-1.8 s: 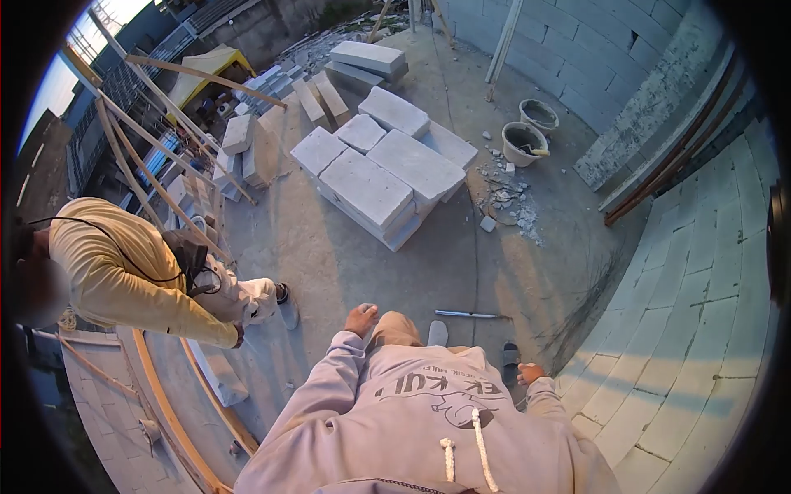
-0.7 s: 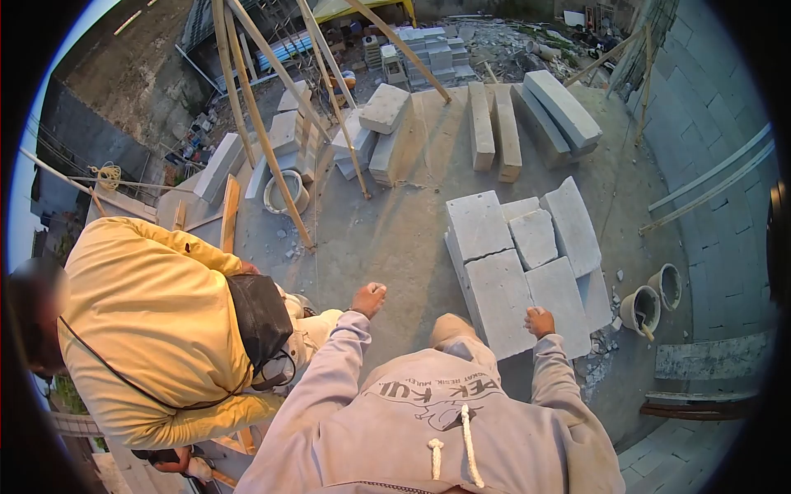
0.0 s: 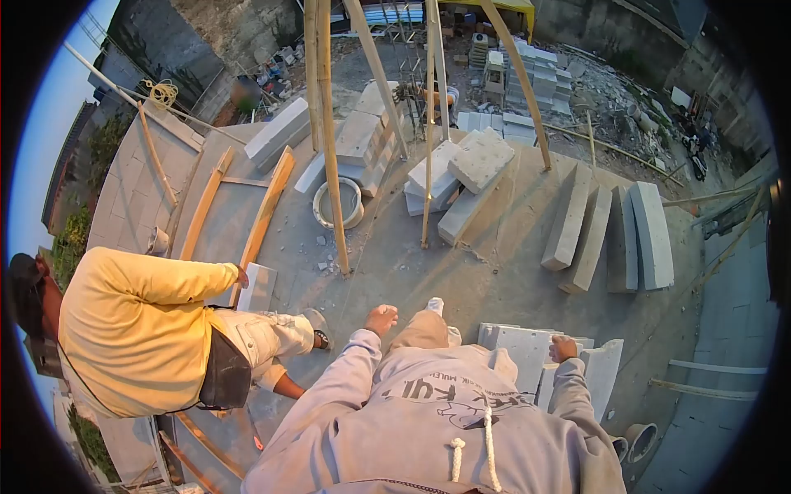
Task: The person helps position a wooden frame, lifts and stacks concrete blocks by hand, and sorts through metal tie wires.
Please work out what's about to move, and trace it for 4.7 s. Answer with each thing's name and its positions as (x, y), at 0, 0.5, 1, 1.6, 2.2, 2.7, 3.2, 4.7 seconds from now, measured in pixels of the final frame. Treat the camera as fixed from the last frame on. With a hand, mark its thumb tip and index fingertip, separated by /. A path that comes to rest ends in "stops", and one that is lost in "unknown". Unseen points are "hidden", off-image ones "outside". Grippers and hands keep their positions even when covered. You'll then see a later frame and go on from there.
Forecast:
long grey concrete block: (566, 216) (566, 216) (566, 216) (566, 216) (566, 216) (570, 214) (568, 218) (564, 242)
left hand: (394, 310)/(396, 312) (433, 224)/(431, 230) (507, 230)/(506, 235) (512, 179)/(512, 187) (566, 247)/(566, 259) (549, 250)/(551, 263) (547, 249)/(552, 254) (539, 283)/(540, 283)
right hand: (551, 340)/(549, 342) (549, 331)/(548, 337) (644, 234)/(641, 239) (657, 234)/(657, 241) (602, 167)/(603, 168) (577, 169)/(584, 167) (573, 165)/(577, 168) (580, 179)/(583, 188)

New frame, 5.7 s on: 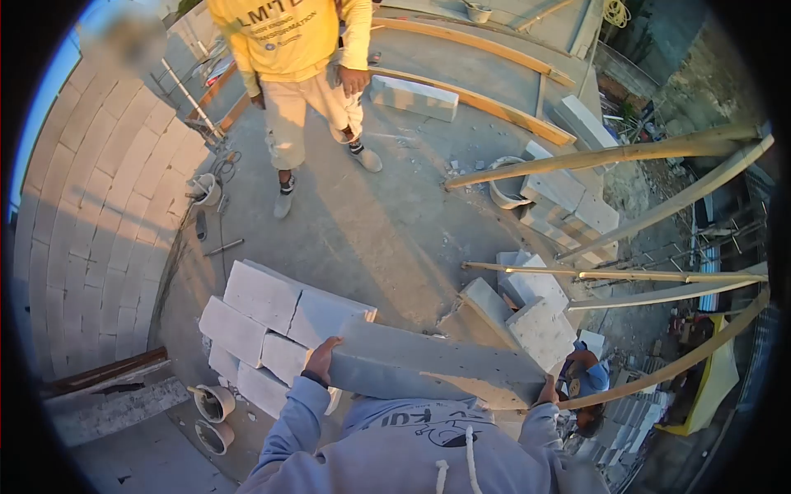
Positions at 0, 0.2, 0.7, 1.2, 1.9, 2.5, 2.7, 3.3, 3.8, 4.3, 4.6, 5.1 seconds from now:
long grey concrete block: (433, 367) (436, 367) (394, 311) (368, 275) (392, 231) (394, 216) (390, 217) (369, 206) (348, 232) (339, 251) (290, 278) (268, 309)
left hand: (338, 338)/(347, 341) (335, 340)/(344, 342) (294, 284)/(303, 287) (268, 289)/(274, 287) (291, 246)/(299, 246) (298, 231)/(307, 234) (293, 228)/(302, 231) (281, 180)/(286, 187) (262, 241)/(269, 243) (301, 335)/(310, 331) (313, 353)/(317, 344) (317, 358)/(316, 345)
right hand: (549, 373)/(543, 380) (546, 362)/(545, 369) (519, 319)/(521, 329) (480, 225)/(488, 238) (473, 170)/(487, 182) (471, 152)/(481, 165) (465, 157)/(476, 169) (471, 190)/(474, 209) (432, 169)/(439, 182) (321, 162)/(337, 157) (231, 219)/(241, 208) (198, 292)/(203, 276)

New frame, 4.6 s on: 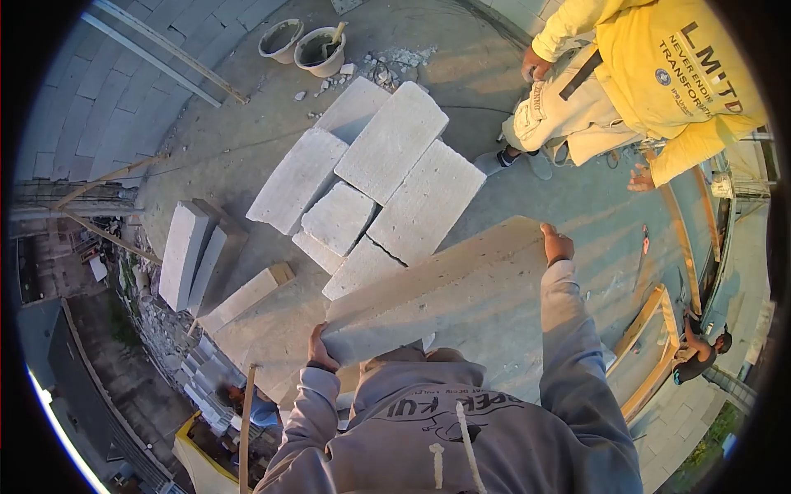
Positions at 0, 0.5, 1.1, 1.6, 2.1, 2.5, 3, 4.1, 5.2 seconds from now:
long grey concrete block: (433, 290) (403, 232) (408, 247) stops
long grey concrete block: (245, 299) (245, 299) (245, 299) (245, 299) (245, 299) (245, 299) (245, 299) (226, 319) (369, 191)
left hand: (326, 323)/(337, 323) (324, 309)/(340, 306) (321, 348)/(328, 341) (331, 382)/(331, 378) (261, 368)/(266, 364) (195, 398)/(206, 400) (196, 341)/(205, 351) (172, 293)/(180, 296) (454, 92)/(446, 77)
right hand: (543, 227)/(551, 239) (458, 125)/(482, 133) (465, 296)/(476, 290) (490, 379)/(493, 379) (483, 400)/(483, 400) (287, 333)/(298, 330) (262, 269)/(283, 273) (254, 334)/(256, 332) (320, 308)/(326, 285)

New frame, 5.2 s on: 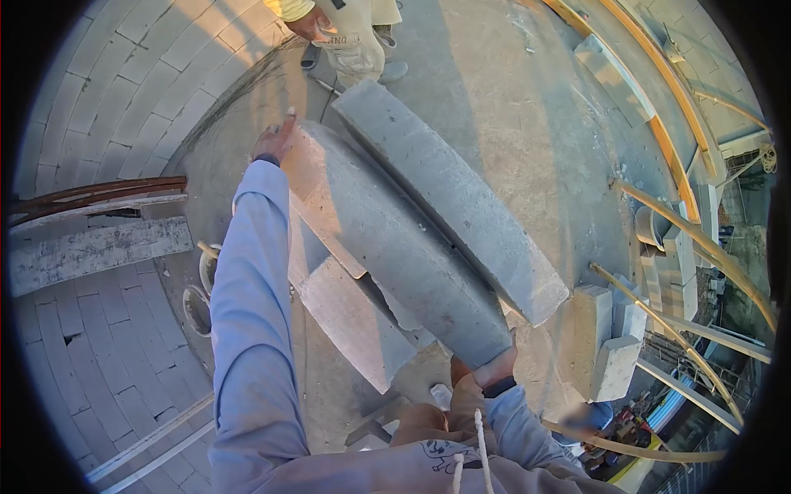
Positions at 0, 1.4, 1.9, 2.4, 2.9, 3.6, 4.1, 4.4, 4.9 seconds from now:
long grey concrete block: (389, 241) (418, 214) stops
left hand: (292, 117)/(274, 129) (429, 422)/(425, 407) (351, 471)/(349, 459) (382, 473)/(378, 462) (306, 440)/(300, 432) (293, 455)/(293, 444) (196, 347)/(201, 346) (197, 338)/(201, 339) (188, 312)/(192, 309)
right hand: (516, 328)/(490, 315) (371, 482)/(361, 476) outside/(325, 492) outside/(311, 492) outside outside (303, 472)/(304, 471) (329, 442)/(335, 443) (342, 416)/(343, 417)

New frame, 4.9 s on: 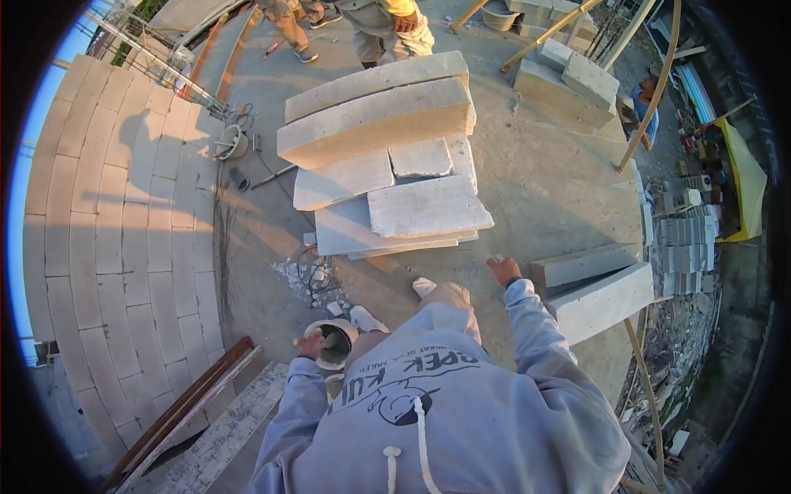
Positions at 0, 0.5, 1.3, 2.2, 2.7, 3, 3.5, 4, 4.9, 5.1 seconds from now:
flat chipped concrete slab: (428, 207) (428, 207) (427, 211) (433, 267) (381, 272) (347, 285) (277, 266) (293, 208) (318, 214) (318, 214)
left hand: (321, 334)/(322, 333) (348, 296)/(352, 301) (380, 203)/(370, 210) (378, 256)/(376, 273) (356, 295)/(368, 303) (315, 329)/(325, 335) (283, 354)/(288, 356) (316, 347)/(325, 349) (285, 334)/(293, 335) (268, 334)/(273, 335)
right hand: (489, 259)/(494, 266) (496, 288)/(496, 298) (488, 191)/(502, 204) (466, 259)/(471, 262) (393, 281)/(400, 248) (343, 291)/(346, 261) (272, 267)/(270, 245) (293, 226)/(287, 211) (299, 300)/(307, 289) (331, 290)/(345, 278)

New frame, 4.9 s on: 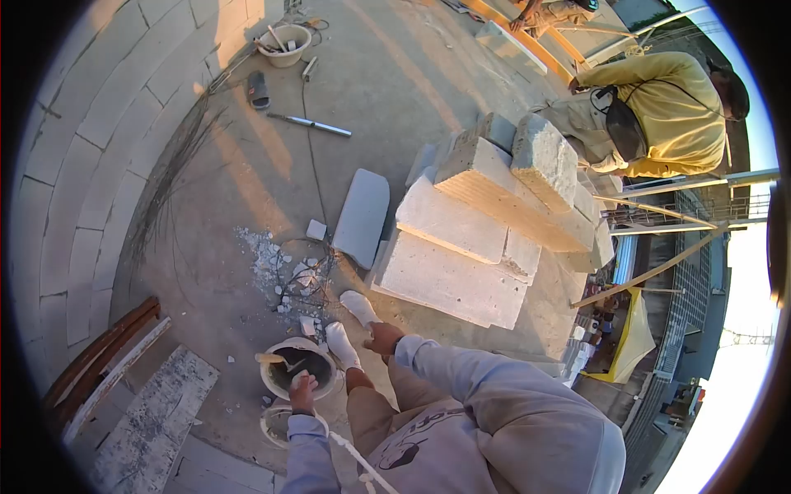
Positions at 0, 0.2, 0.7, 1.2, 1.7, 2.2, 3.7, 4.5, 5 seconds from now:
rough broken concrete chunk: (545, 161) (545, 161) (545, 161) (545, 161) (549, 168) (565, 178) (449, 439) (386, 456) (425, 476)
left hand: (303, 372)/(305, 372) (267, 362)/(269, 362) (364, 338)/(358, 340) (483, 210)/(462, 214) (541, 146)/(509, 142) (558, 157)/(530, 163) (462, 419)/(457, 399) (450, 426)/(443, 418) (497, 389)/(487, 382)
right hand: (364, 345)/(371, 329) (437, 354)/(446, 343) (489, 415)/(491, 411) (535, 413)/(533, 415) (495, 446)/(487, 450) (524, 424)/(516, 428) (440, 443)/(412, 438) (381, 445)/(367, 446) (463, 473)/(455, 476)

